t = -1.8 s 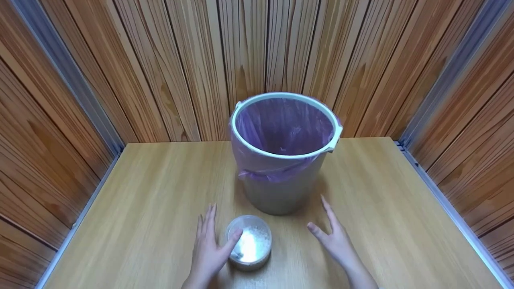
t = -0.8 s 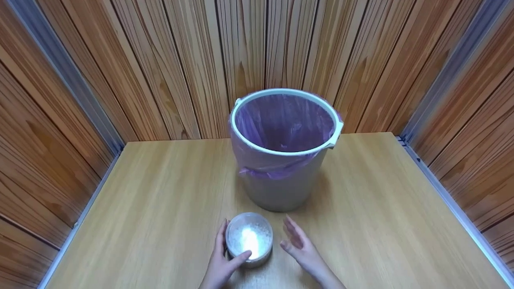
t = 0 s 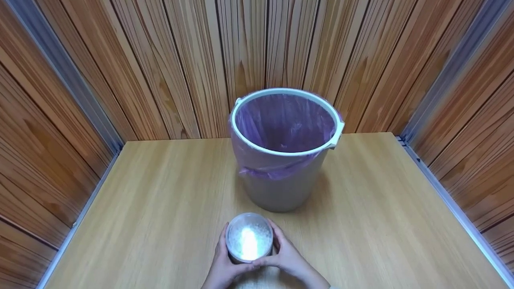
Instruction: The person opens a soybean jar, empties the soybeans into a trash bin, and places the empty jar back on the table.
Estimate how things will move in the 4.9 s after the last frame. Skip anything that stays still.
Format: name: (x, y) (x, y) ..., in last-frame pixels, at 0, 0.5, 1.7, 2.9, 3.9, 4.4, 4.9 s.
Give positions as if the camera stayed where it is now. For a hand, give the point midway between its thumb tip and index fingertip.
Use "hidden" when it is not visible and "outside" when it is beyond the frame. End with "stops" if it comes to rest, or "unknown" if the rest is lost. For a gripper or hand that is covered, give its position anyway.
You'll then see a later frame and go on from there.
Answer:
right hand: (265, 239) (263, 238) (256, 245) (255, 249) (255, 252) (253, 250) (257, 240)

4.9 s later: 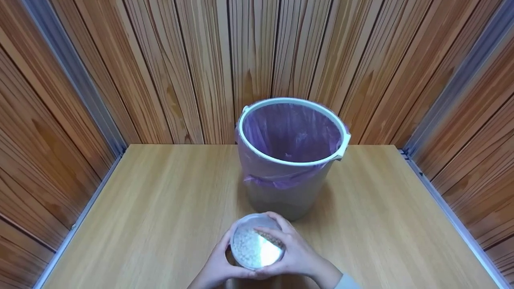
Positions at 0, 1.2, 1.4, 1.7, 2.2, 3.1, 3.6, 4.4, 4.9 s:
clear plastic jar: (256, 245) (267, 241) (266, 240) (268, 241) (270, 244) (262, 228) (265, 230) stops
round translucent jar lid: (258, 241) (270, 234) (269, 234) (270, 236) (272, 239) (264, 223) (267, 226) (266, 225) (271, 225)
soybeans: (255, 246) (267, 241) (266, 241) (268, 243) (268, 247) (261, 231) (265, 233) stops
left hand: (251, 244) (257, 240) (262, 245) (263, 244) (267, 245) (259, 232) (264, 234) stops
right hand: (260, 250) (275, 243) (275, 244) (274, 245) (277, 252) (280, 228) (283, 225) (291, 221) (278, 229)

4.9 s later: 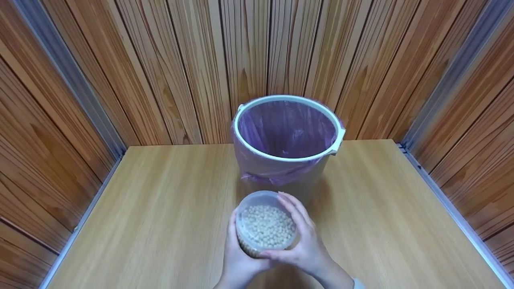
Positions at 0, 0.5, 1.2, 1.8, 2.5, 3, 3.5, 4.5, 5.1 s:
clear plastic jar: (264, 227) (265, 231) (255, 216) (234, 189) (226, 155) (223, 141) (224, 135) (225, 128) (226, 124)
round translucent jar lid: (267, 221) (271, 222) (307, 212) (339, 224) (374, 235) (374, 242) (369, 246) stops
soybeans: (265, 229) (266, 231) (254, 219) (234, 191) (224, 160) (222, 147) (225, 141) (228, 134) (230, 131)
left hand: (262, 230) (265, 231) (253, 220) (232, 193) (225, 156) (223, 141) (227, 134) (230, 129) (233, 124)
right hand: (274, 225) (279, 224) (312, 218) (345, 227) (382, 236) (382, 239) (378, 245) (375, 173) (341, 127)

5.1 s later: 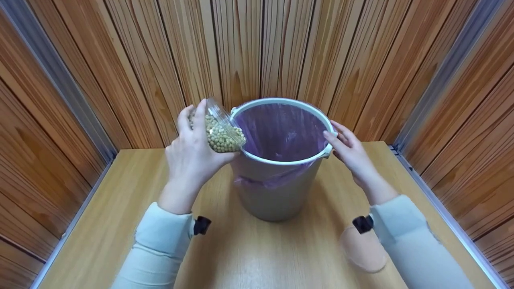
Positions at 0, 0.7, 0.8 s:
right hand: (333, 130) (320, 135) (320, 134)

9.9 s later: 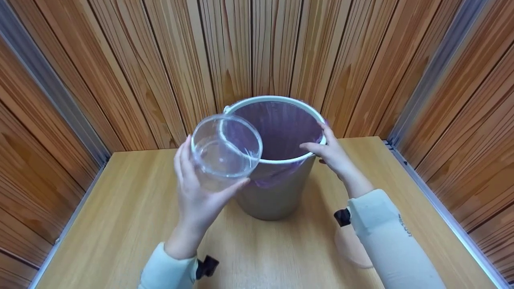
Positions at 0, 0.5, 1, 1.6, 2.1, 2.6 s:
clear plastic jar: (224, 153) (219, 174) (220, 198) (223, 222) (232, 234) (235, 239)
left hand: (223, 160) (217, 183) (218, 206) (221, 230) (231, 241) (234, 246)

